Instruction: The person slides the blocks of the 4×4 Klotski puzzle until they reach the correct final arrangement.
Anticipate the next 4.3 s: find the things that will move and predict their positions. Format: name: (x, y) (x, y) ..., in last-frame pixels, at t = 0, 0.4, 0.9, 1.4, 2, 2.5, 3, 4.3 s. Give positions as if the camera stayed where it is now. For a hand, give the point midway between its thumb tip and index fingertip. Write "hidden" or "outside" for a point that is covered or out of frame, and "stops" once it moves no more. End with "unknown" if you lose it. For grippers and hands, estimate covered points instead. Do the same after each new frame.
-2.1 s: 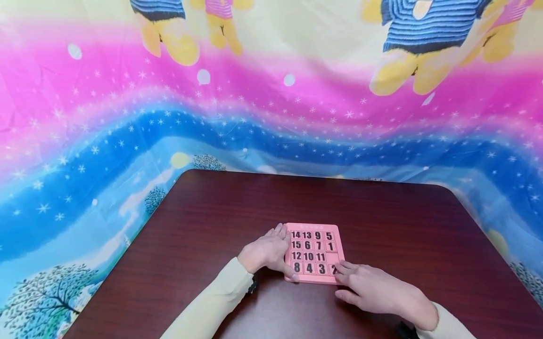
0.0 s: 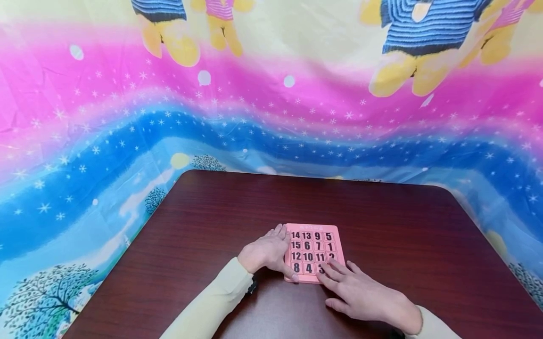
pink number 3 tile: (322, 269) (328, 269) (334, 271) hidden hidden hidden hidden hidden
pink number 4 tile: (309, 268) (309, 268) (309, 268) (309, 268) (311, 269) (321, 269) hidden hidden
right hand: (324, 290) (329, 290) (337, 290) (315, 282) (311, 285) (322, 286) (316, 283) (312, 283)

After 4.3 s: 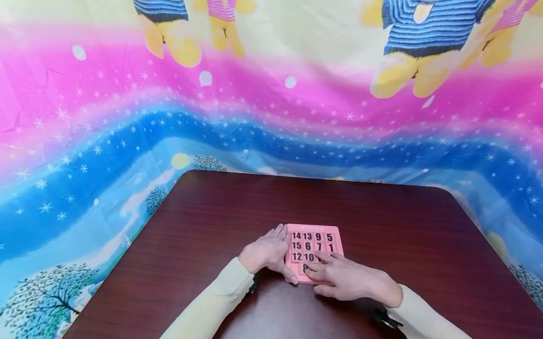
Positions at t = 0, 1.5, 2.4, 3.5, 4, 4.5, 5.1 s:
pink number 12 tile: (297, 256) (297, 259) (298, 269) stops
pink number 15 tile: (297, 246) (297, 246) (297, 246) (298, 256) stops
right hand: (313, 284) (305, 276) (305, 271) (300, 275) (300, 255) (300, 250) (299, 255)

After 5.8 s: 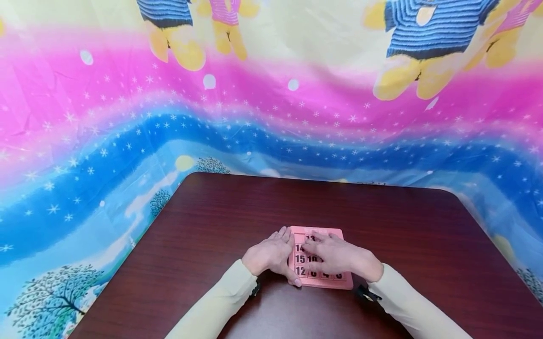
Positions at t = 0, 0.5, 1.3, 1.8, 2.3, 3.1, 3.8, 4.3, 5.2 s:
pink number 5 tile: (333, 240) (333, 240) (333, 240) (333, 240) (333, 240) (333, 240) (333, 240) (332, 240) (322, 239)
right hand: (305, 257) (313, 254) (305, 251) (320, 250) (325, 253) (314, 251) (343, 250) (338, 255) (332, 256)

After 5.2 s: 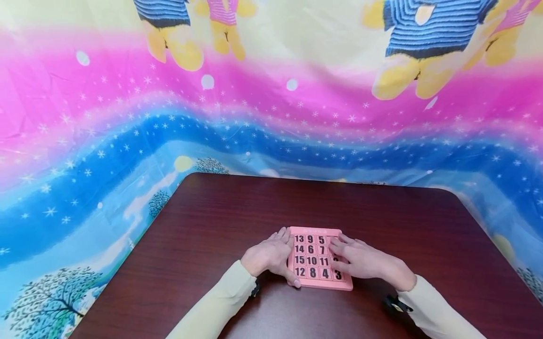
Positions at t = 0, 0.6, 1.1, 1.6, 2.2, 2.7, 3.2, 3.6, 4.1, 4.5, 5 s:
pink number 2 tile: (336, 263) (336, 263) (336, 263) (336, 263) (336, 263) (335, 261) (335, 257) (335, 254) stops
right hand: (332, 257) (338, 265) (336, 260) (336, 254) (341, 275) (339, 275) (338, 273) (338, 272) (338, 274) (341, 296) (341, 295)

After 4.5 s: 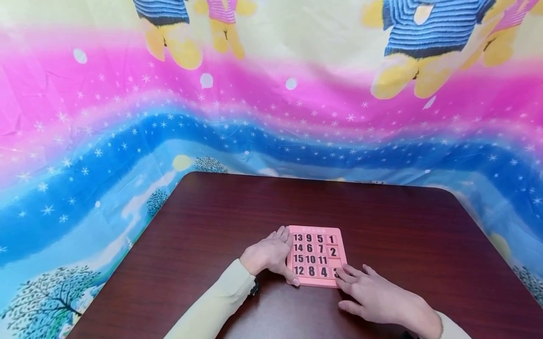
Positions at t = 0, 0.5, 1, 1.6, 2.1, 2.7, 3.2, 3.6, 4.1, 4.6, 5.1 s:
pink number 3 tile: (337, 273) (337, 271) (335, 261) (335, 261) (334, 260) (334, 260) (334, 260) (334, 260) (334, 260) (334, 260) hidden
pink number 4 tile: (324, 272) (324, 272) (324, 272) (325, 273) (325, 272) (337, 272) hidden hidden hidden hidden hidden
pink number 8 tile: (311, 271) (311, 271) (311, 271) (311, 271) (311, 271) (311, 271) (311, 271) (312, 270) (313, 271) (323, 272) hidden
right hand: (339, 294) (340, 294) (338, 282) (328, 290) (327, 293) (338, 292) (326, 290) (315, 291) (315, 291) (325, 291) (317, 284)

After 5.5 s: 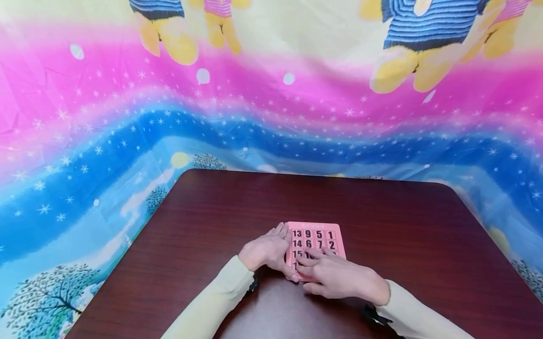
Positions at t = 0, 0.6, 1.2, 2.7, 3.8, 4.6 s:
pink number 12 tile: (298, 266) (300, 266) (311, 267) hidden hidden hidden
pink number 15 tile: (298, 254) (298, 254) (298, 254) (298, 256) (298, 266) (298, 266)
right hand: (302, 280) (305, 281) (316, 281) (296, 269) (296, 264) (297, 254)

